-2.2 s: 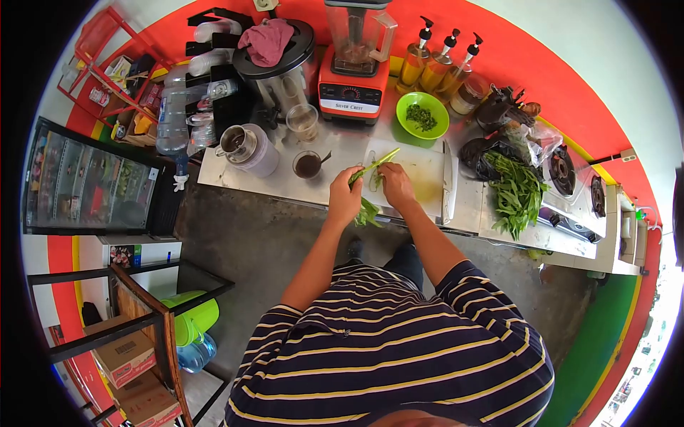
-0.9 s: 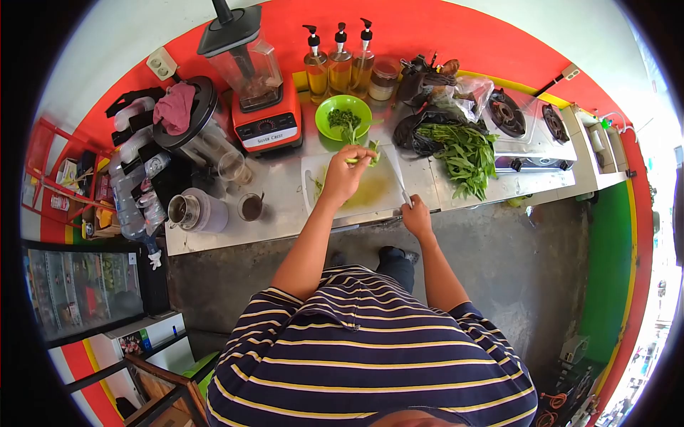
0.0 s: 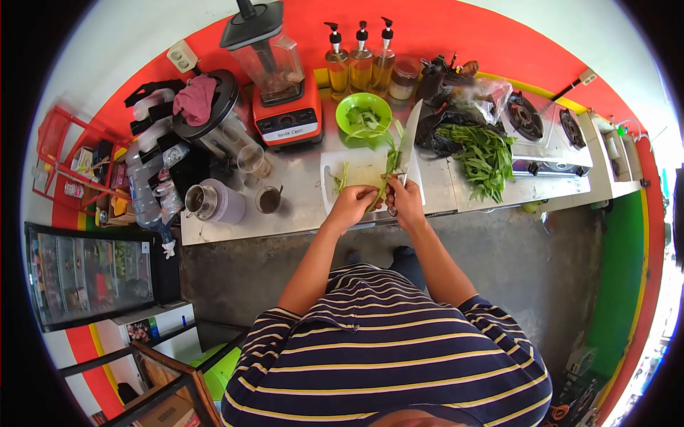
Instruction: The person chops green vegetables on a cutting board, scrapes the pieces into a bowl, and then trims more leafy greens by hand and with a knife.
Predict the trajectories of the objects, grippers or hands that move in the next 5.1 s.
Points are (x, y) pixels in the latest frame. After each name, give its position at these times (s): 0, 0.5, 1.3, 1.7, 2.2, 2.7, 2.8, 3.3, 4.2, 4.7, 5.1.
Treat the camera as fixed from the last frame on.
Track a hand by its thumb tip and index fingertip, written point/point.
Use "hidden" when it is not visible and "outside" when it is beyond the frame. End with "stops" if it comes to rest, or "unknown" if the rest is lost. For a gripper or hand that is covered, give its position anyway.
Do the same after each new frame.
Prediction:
large kitchen knife: (407, 149) (401, 165) (359, 153) (362, 147) (357, 135) (383, 146) (384, 141) (355, 186) (382, 146) (342, 132) (335, 128)
leafy green stalk: (390, 162) (362, 117) (384, 119) (376, 99) (347, 100) (344, 114) (325, 120) (311, 138) (373, 112) (377, 98) (378, 99)
left hand: (377, 192)/(381, 189) (369, 163)/(372, 160) (380, 164)/(379, 142) (381, 162)/(383, 144) (377, 157)/(378, 143) (354, 160)/(353, 147) (343, 163)/(343, 150) (314, 172)/(321, 163) (367, 145)/(373, 142) (357, 146)/(365, 141) (356, 146)/(363, 144)
right hand: (389, 176)/(384, 179) (407, 178)/(394, 174) (380, 169)/(388, 146) (381, 165)/(392, 137) (374, 156)/(378, 137) (382, 153)/(381, 141) (386, 155)/(385, 145) (357, 191)/(361, 183) (399, 169)/(406, 143) (364, 153)/(368, 125) (359, 151)/(364, 125)

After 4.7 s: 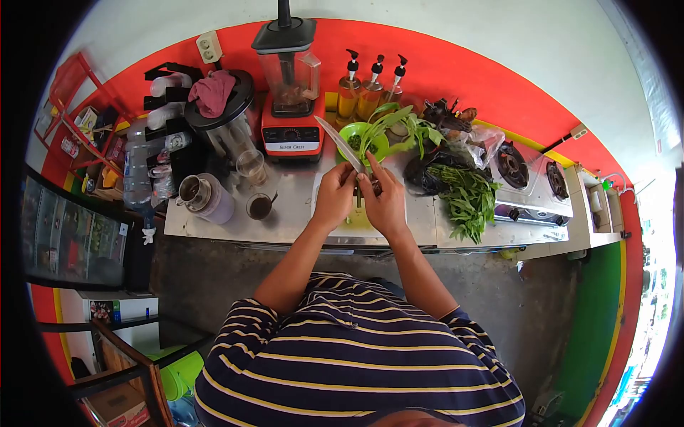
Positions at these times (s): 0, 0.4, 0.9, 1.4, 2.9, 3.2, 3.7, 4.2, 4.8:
large kitchen knife: (346, 153) (341, 148) (348, 148) (353, 161) (367, 187) (340, 202) (376, 186) (367, 161) (369, 139)
leafy green stalk: (383, 128) (383, 129) (376, 149) (353, 156) (305, 183) (300, 167) (305, 148) (389, 128) (394, 131)
left hand: (357, 168)/(365, 165) (356, 169)/(362, 168) (359, 169)/(364, 174) (341, 178)/(343, 181) (307, 214)/(306, 205) (294, 203)/(297, 197) (297, 180)/(299, 177) (353, 155)/(361, 155) (375, 161)/(377, 158)
right hand: (363, 175)/(370, 151) (358, 173)/(367, 150) (365, 172)/(368, 155) (362, 181)/(365, 167) (369, 196)/(363, 197) (345, 203)/(343, 205) (384, 189)/(380, 189) (389, 184)/(389, 163) (390, 167)/(400, 138)

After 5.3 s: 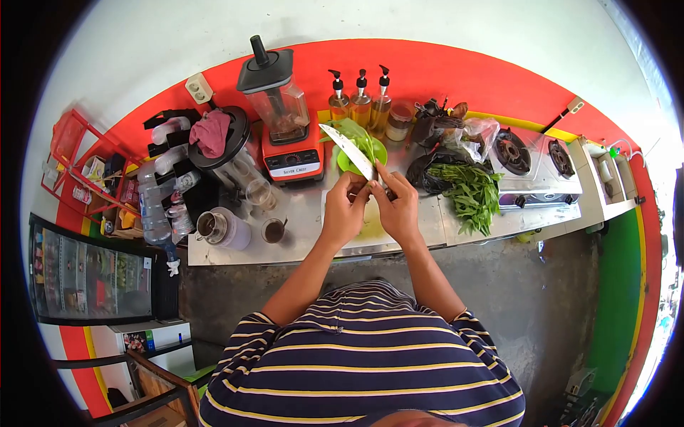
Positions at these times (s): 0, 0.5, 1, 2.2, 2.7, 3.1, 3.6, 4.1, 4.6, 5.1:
large kitchen knife: (356, 156) (375, 159) (338, 210) (329, 196) (326, 176) (335, 160) (339, 157) (350, 149) (343, 214) (364, 207)
leafy green stalk: (363, 144) (318, 160) (285, 177) (321, 165) (319, 167) (321, 170) (326, 161) (302, 185) (264, 208) (287, 196)
left hand: (370, 185)/(368, 181) (325, 189)/(321, 188) (274, 210)/(281, 207) (345, 205)/(346, 198) (348, 208)/(347, 196) (350, 207)/(351, 192) (354, 199)/(356, 190) (318, 206)/(323, 201) (273, 224)/(277, 212) (289, 218)/(296, 214)
right hand: (373, 181)/(377, 159) (380, 181)/(379, 171) (345, 215)/(347, 214) (355, 210)/(351, 180) (355, 195)/(354, 163) (359, 185)/(357, 166) (359, 181)/(358, 163) (360, 167)/(357, 159) (346, 219)/(352, 208) (369, 210)/(366, 199)

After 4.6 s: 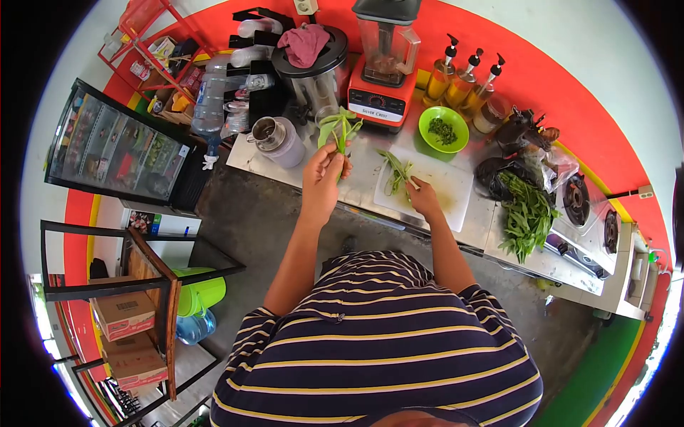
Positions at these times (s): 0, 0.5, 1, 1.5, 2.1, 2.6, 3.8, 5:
large kitchen knife: (404, 175) (431, 177) (442, 150) (461, 148) (465, 146) (464, 145) (461, 139) (409, 176)
leafy green stalk: (340, 132) (369, 131) (453, 122) (472, 133) (465, 132) (459, 129) (450, 137) (348, 172)
left hand: (343, 152)/(351, 142) (362, 153)/(370, 152) (419, 146)/(428, 149) (434, 162)/(444, 155) (429, 164)/(442, 157) (429, 167)/(442, 160) (422, 171)/(430, 164) (337, 187)/(342, 183)
right hand: (406, 181)/(414, 174) (436, 183)/(435, 171) (457, 186)/(463, 151) (464, 173)/(470, 143) (466, 170)/(458, 145) (467, 170)/(461, 144) (461, 161)/(458, 142) (416, 177)/(410, 179)

